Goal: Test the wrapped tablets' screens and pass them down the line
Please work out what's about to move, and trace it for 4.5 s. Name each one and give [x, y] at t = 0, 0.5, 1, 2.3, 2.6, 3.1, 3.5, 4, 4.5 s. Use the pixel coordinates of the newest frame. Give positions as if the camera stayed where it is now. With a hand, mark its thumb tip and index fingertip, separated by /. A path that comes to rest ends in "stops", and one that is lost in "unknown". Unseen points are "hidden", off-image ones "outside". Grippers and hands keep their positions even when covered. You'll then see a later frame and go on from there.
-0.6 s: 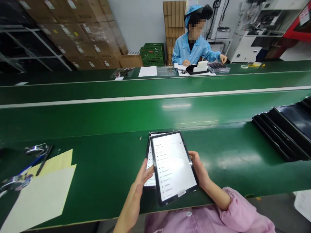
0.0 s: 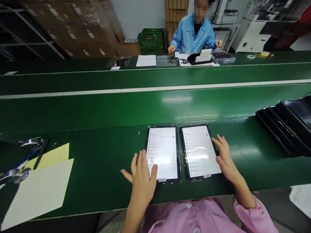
left hand: [154, 163]/[146, 150] [146, 166]/[145, 154] [145, 155]/[140, 145] [144, 139]/[148, 132] [168, 127]/[170, 125] [167, 126]/[165, 132] [169, 127]/[165, 132] [169, 129]/[167, 131] [165, 131]/[166, 127]
right hand: [214, 155]/[210, 139] [215, 160]/[205, 154] [203, 164]/[195, 155] [208, 147]/[202, 141] [199, 141]/[194, 143] [199, 140]/[194, 146] [205, 130]/[198, 130] [206, 128]/[199, 128] [219, 121]/[209, 126]

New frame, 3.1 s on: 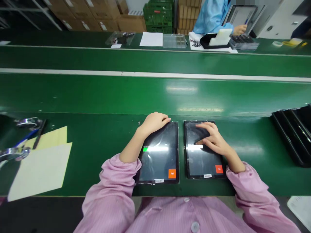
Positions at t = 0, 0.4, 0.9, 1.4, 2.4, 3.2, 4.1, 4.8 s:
left hand: [169, 119]/[167, 124] [171, 120]/[167, 125] [171, 122]/[168, 124] [167, 124]/[168, 119] [177, 116]/[172, 124] [181, 129]/[180, 133] [168, 125]/[170, 117] [167, 133]/[173, 118]
right hand: [203, 138]/[196, 143] [211, 128]/[202, 127] [212, 125]/[203, 124] [229, 120]/[215, 124] [220, 119]/[210, 118] [217, 118]/[208, 122] [212, 124]/[206, 122] [215, 130]/[216, 122]

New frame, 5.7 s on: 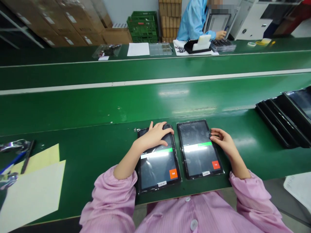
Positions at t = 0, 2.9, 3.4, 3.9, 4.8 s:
left hand: [166, 144]/[172, 134] [171, 144]/[174, 125] [144, 128]/[142, 119] [129, 166]/[128, 154] [138, 179]/[132, 160]

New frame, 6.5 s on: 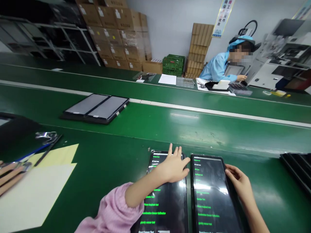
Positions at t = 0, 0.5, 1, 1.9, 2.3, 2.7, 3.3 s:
film-wrapped black tablet: [214, 195] [214, 195] [215, 203] [168, 195] [175, 200] [245, 225] [233, 213]
film-wrapped black tablet: [164, 197] [164, 197] [164, 197] [169, 197] [174, 194] [228, 209] [209, 198]
left hand: [188, 169]/[188, 161] [199, 194]/[192, 180] [211, 214]/[204, 181] [129, 185]/[146, 171] [145, 176]/[156, 167] [201, 180]/[196, 166] [198, 153]/[204, 153]

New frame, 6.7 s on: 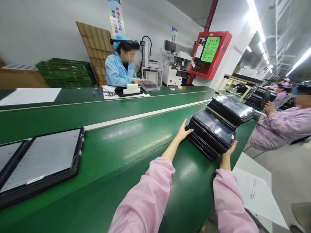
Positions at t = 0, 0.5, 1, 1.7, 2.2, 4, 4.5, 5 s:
film-wrapped black tablet: [214, 127] [212, 129] [197, 126] stops
wrapped tablet on a black pad: [7, 159] [7, 159] [7, 159] [33, 160] [42, 172] outside outside outside
wrapped tablet on a black pad: [48, 159] [48, 159] [48, 159] [78, 147] [90, 167] [120, 212] stops
left hand: [195, 129]/[188, 120] [195, 131]/[189, 122] [115, 166]/[109, 160] [2, 192]/[23, 184] [15, 224]/[23, 218] outside unknown
right hand: [234, 135]/[229, 138] [235, 137]/[228, 137] [175, 164]/[174, 157] [95, 156]/[100, 159] [111, 172]/[115, 178] unknown

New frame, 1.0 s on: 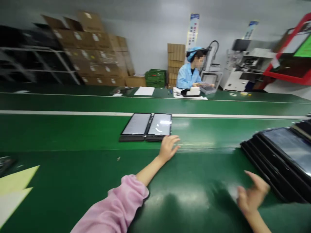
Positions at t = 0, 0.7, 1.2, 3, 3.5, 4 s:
wrapped tablet on a black pad: [137, 125] [144, 124] [147, 132] [128, 169] [122, 183] [128, 177]
wrapped tablet on a black pad: [160, 125] [165, 125] [170, 139] [179, 177] stops
left hand: [179, 145]/[176, 140] [137, 134]/[142, 134] [138, 150]/[140, 150] [110, 217]/[109, 211] outside/[84, 210] [115, 232]/[88, 196]
right hand: [229, 171]/[227, 165] [167, 134]/[169, 137] [175, 149]/[176, 154] unknown

